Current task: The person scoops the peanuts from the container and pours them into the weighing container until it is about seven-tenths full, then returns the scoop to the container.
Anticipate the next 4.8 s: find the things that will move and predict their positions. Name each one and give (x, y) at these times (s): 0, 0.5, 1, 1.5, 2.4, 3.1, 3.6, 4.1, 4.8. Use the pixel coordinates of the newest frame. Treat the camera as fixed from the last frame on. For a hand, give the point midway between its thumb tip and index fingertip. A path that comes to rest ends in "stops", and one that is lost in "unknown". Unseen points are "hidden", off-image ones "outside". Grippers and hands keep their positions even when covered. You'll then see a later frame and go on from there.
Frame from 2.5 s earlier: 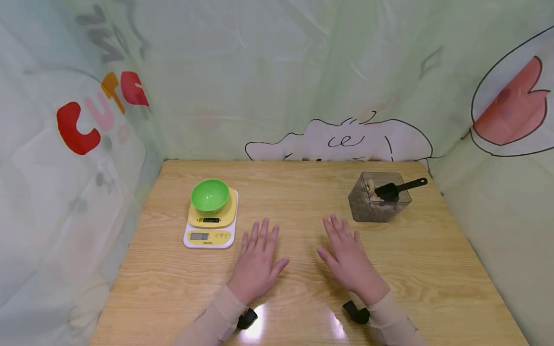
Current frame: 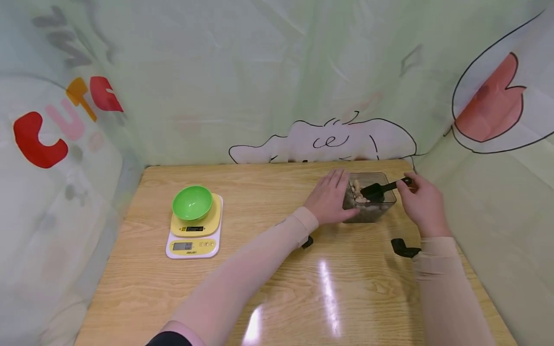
clear gray peanut container: (368, 198) (368, 198) (363, 199) (349, 204) (317, 214) (302, 220) stops
black plastic scoop: (382, 189) (382, 189) (377, 191) (363, 196) (330, 207) (315, 215) (313, 214) (310, 216) (309, 216)
left hand: (367, 190) (369, 190) (364, 192) (352, 197) (318, 209) (303, 215) stops
right hand: (415, 175) (411, 175) (405, 180) (390, 186) (356, 198) (339, 208) (338, 207) (336, 209) (334, 210)

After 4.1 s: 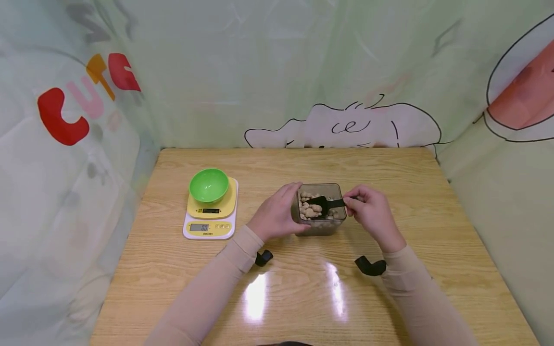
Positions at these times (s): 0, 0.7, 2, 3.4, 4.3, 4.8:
scoopful of peanuts: hidden hidden (312, 210) (313, 205) (312, 207) (319, 199)
right hand: (355, 198) (353, 199) (356, 201) (361, 200) (360, 200) (367, 197)

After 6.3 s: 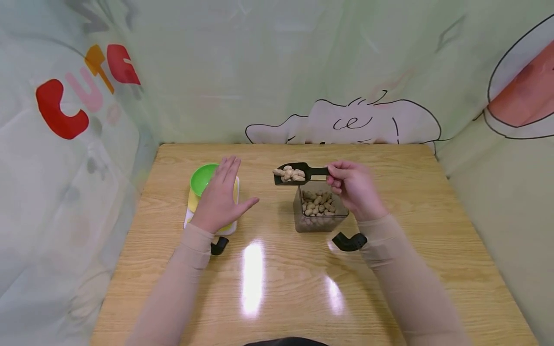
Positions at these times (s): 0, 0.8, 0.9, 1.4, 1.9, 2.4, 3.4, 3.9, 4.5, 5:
black plastic scoop: (308, 172) (268, 170) (265, 170) (250, 167) (239, 166) (236, 168) (237, 167) (240, 167) (271, 157) (314, 162)
scoopful of peanuts: (290, 174) (253, 174) (250, 174) (235, 170) (226, 170) (223, 175) (212, 187) stops
left hand: (262, 179) (234, 179) (232, 179) (223, 180) (221, 182) (221, 182) (222, 182) (225, 180) (245, 180) (268, 188)
right hand: (339, 167) (300, 166) (296, 166) (279, 162) (267, 159) (259, 162) (256, 161) (268, 159) (303, 151) (345, 160)

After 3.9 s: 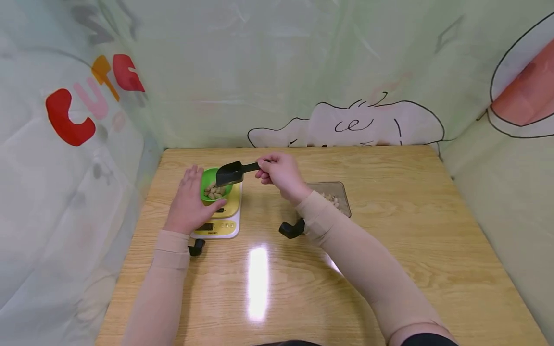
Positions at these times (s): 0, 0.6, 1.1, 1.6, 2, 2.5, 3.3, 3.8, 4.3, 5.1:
black plastic scoop: (241, 170) (272, 160) (315, 164) (345, 177) (349, 188) (345, 193) (346, 197) (339, 198) (333, 201) (330, 201)
left hand: (227, 184) (247, 183) (270, 191) (294, 201) (313, 205) (323, 201) stops
right hand: (270, 162) (303, 154) (345, 162) (373, 175) (379, 183) (373, 188) (363, 193) (366, 191) (355, 194) (353, 194)

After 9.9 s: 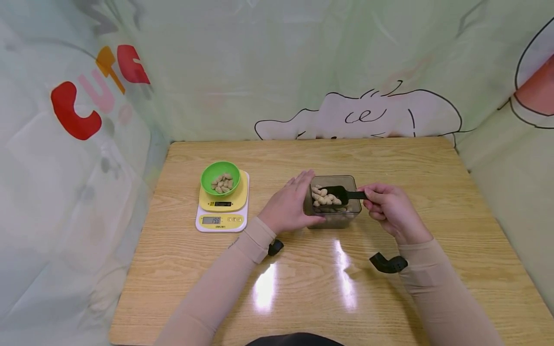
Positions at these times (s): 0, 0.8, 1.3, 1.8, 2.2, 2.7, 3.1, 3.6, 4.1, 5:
black plastic scoop: (347, 195) (354, 193) (352, 186) (341, 177) (325, 171) (302, 166) (288, 162) (267, 163) (251, 162) (249, 156)
scoopful of peanuts: (325, 197) (331, 194) (329, 188) (319, 180) (303, 175) (282, 172) (269, 167) (250, 168) (237, 168) (226, 179)
left hand: (332, 195) (333, 194) (329, 194) (305, 190) (282, 186) (260, 183) (245, 179) (233, 180) stops
right hand: (372, 190) (378, 188) (377, 180) (368, 172) (351, 165) (330, 161) (315, 157) (293, 157) (276, 154) (268, 152)

